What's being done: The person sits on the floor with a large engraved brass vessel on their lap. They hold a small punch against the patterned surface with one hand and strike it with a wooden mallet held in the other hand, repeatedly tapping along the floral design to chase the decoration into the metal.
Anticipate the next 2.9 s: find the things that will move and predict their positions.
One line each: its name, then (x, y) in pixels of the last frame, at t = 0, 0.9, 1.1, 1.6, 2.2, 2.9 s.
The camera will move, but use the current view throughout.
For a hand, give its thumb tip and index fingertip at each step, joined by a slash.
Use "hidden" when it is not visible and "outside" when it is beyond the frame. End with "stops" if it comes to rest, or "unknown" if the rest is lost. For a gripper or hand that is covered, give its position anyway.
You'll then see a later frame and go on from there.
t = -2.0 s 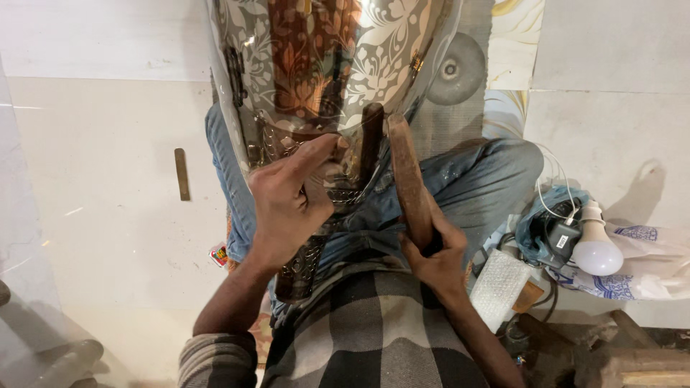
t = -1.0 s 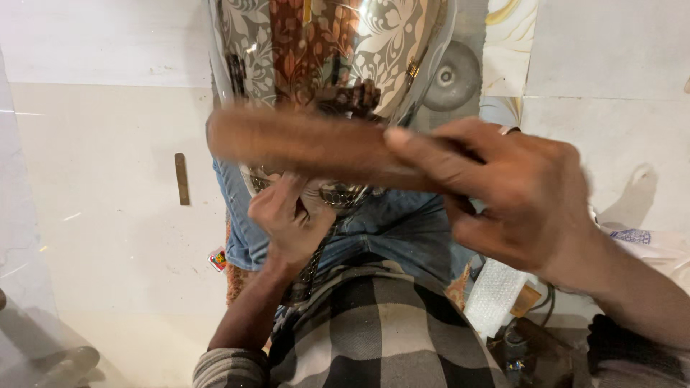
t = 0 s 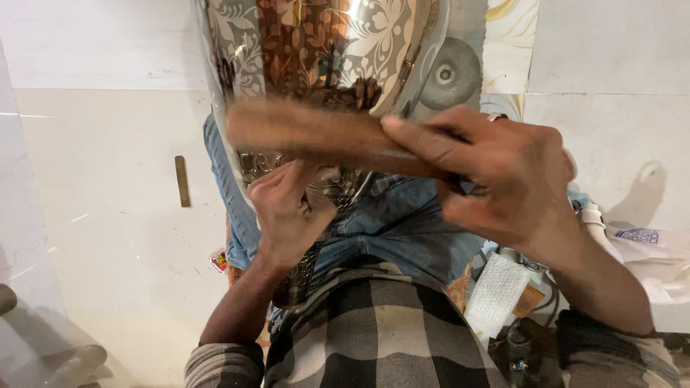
wooden mallet stick: (350, 141) (399, 138) (429, 153) (421, 203) (382, 162) (322, 162)
small metal punch: (333, 156) (349, 155) (360, 163) (377, 182) hidden hidden
left hand: (314, 188)/(322, 146) (321, 192)/(342, 147) (326, 193)/(350, 151) (323, 174)/(379, 170) (316, 196)/(322, 166) (313, 181)/(320, 179)
right hand: (438, 166)/(407, 118) (452, 190)/(451, 116) (449, 196)/(453, 158) (429, 245)/(450, 209) (465, 208)/(451, 158) (420, 177)/(374, 154)

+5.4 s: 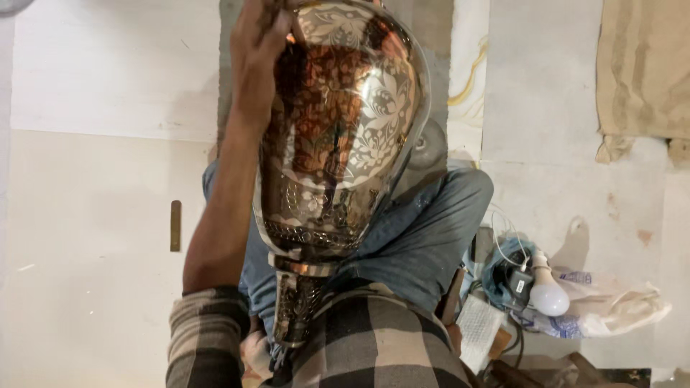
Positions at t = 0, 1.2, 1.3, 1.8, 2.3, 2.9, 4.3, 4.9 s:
wooden mallet stick: hidden (359, 164) (347, 170) (349, 135) (420, 168) (425, 234) (414, 163) (362, 183)
small metal punch: hidden (320, 190) (323, 188) (339, 178) (369, 182) (398, 191) hidden hidden
right hand: (419, 277)/(428, 279) (426, 197)/(405, 150) (428, 191)/(395, 151) (435, 166)/(400, 139) (468, 202)/(470, 157) (418, 267)/(433, 241) (442, 172)/(388, 145) (418, 188)/(366, 165)

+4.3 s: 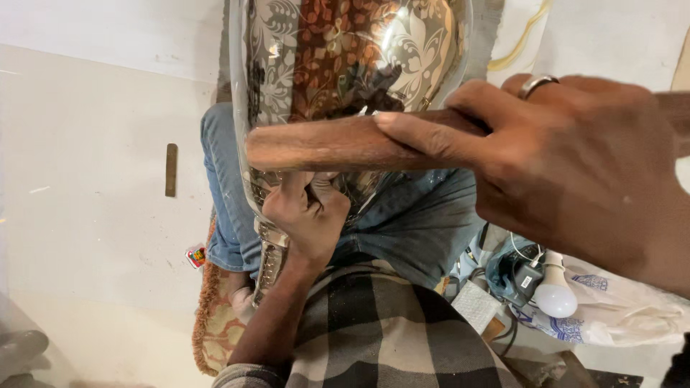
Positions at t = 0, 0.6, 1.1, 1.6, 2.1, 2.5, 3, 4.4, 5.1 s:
wooden mallet stick: (431, 138) (362, 155) (358, 172) (413, 153) (503, 136) (446, 215) (441, 172) (325, 172) (304, 186)
small metal punch: hidden hidden hidden hidden (398, 162) (403, 184) (328, 156) hidden hidden
left hand: (322, 177)/(316, 149) (323, 178)/(317, 167) (327, 186)/(328, 177) (337, 173)/(349, 149) (346, 173)/(385, 154) (363, 165)/(406, 164) (326, 165)/(326, 140) (326, 194)/(322, 184) (337, 199)/(331, 194)
right hand: (466, 153)/(401, 111) (432, 170)/(368, 134) (419, 175)/(363, 152) (460, 157)/(411, 127) (463, 213)/(479, 161) (429, 246)/(452, 219) (426, 220)/(450, 180) (420, 182)/(358, 152) (408, 189)/(367, 173)

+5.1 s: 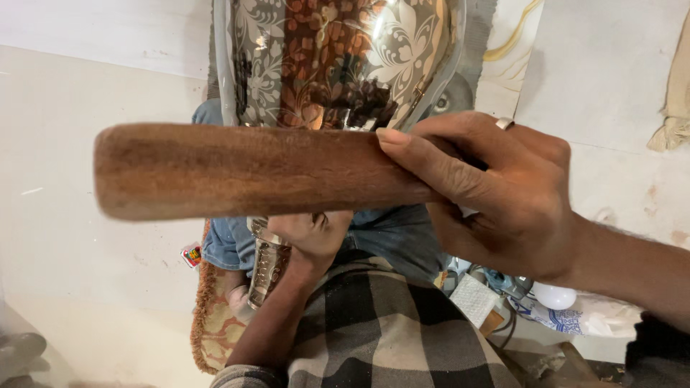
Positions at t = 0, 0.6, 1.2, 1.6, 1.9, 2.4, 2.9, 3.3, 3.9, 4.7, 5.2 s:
wooden mallet stick: (291, 170) (457, 101) (536, 231) (449, 206) (417, 151) (380, 120) (386, 188) (378, 178) (396, 192) (473, 170) (499, 216)
small metal punch: hidden (369, 153) (410, 184) (327, 158) (328, 165) (327, 164) hidden hidden hidden (398, 168) (404, 178)
left hand: (334, 189)/(328, 184) (338, 188)/(354, 156) (366, 174)/(405, 172) (340, 159)/(337, 134) (322, 190)/(323, 146) (324, 196)/(318, 153) (340, 199)/(325, 185) (324, 190)/(324, 185) (346, 198)/(336, 176) (352, 174)/(385, 164) (358, 175)/(402, 163)
right hand: (420, 173)/(370, 150) (481, 177)/(449, 128) (446, 236)/(479, 213) (421, 240)/(440, 210) (428, 207)/(447, 159) (471, 180)/(434, 136) (414, 186)/(364, 176) (437, 189)/(375, 153) (412, 186)/(380, 177) (464, 223)/(487, 185) (450, 254)/(468, 227)

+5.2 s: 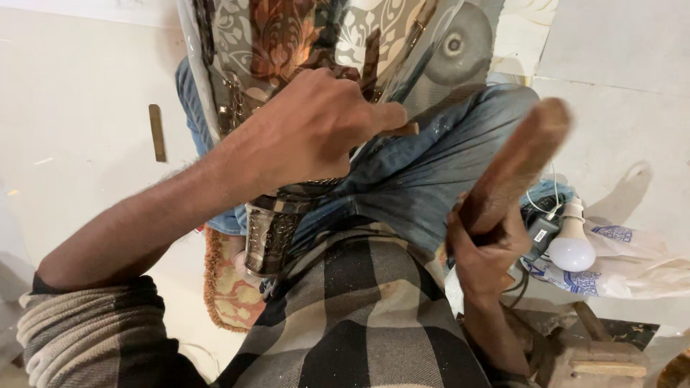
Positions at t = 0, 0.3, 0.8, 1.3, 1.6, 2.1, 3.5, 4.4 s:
wooden mallet stick: (512, 172) (430, 184) (401, 137) (308, 150) (377, 155) (283, 213) (452, 102) (433, 175)
small metal punch: (399, 130) (393, 132) (299, 145) hidden hidden hidden (353, 130) (309, 131)
left hand: (345, 129)/(396, 113) (351, 120)/(396, 113) (301, 138)/(301, 118) (319, 156)/(305, 126) (327, 162)/(304, 137) (328, 149)/(315, 135) (329, 164)/(338, 136) (324, 133)/(323, 112)
right hand: (454, 216)/(475, 186) (428, 226)/(447, 188) (418, 190)/(439, 145) (444, 174)/(402, 149) (390, 162)/(319, 138) (385, 189)/(332, 167) (473, 166)/(477, 111) (417, 221)/(435, 185)

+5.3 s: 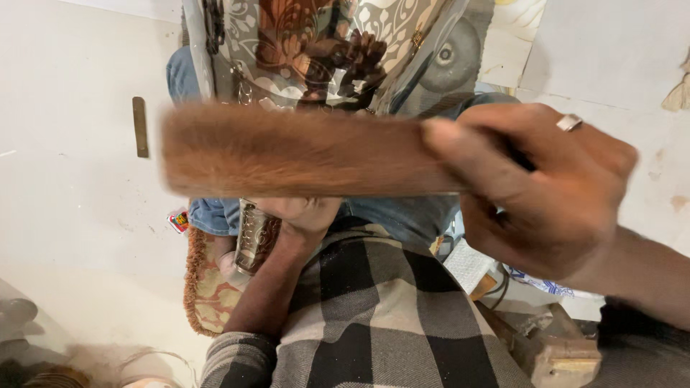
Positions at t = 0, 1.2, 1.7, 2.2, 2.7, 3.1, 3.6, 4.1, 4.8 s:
wooden mallet stick: (340, 153) (353, 156) (376, 167) (578, 114) (450, 177) (438, 169) (395, 151) (352, 200) (434, 187)
small metal punch: hidden hidden hidden (388, 132) (407, 140) (317, 126) hidden hidden hidden
left hand: (326, 163)/(319, 151) (342, 171)/(325, 165) (358, 170)/(336, 143) (341, 156)/(373, 125) (367, 143)/(394, 132) (330, 126)/(329, 104) (327, 160)/(324, 143) (350, 166)/(333, 161) (346, 168)/(323, 146)
right hand: (450, 150)/(395, 133) (445, 178)/(425, 150) (459, 162)/(437, 139) (497, 189)/(529, 138) (444, 214)/(468, 184) (419, 215)/(441, 174) (440, 190)/(448, 151) (440, 184)/(415, 171) (433, 198)/(403, 171)

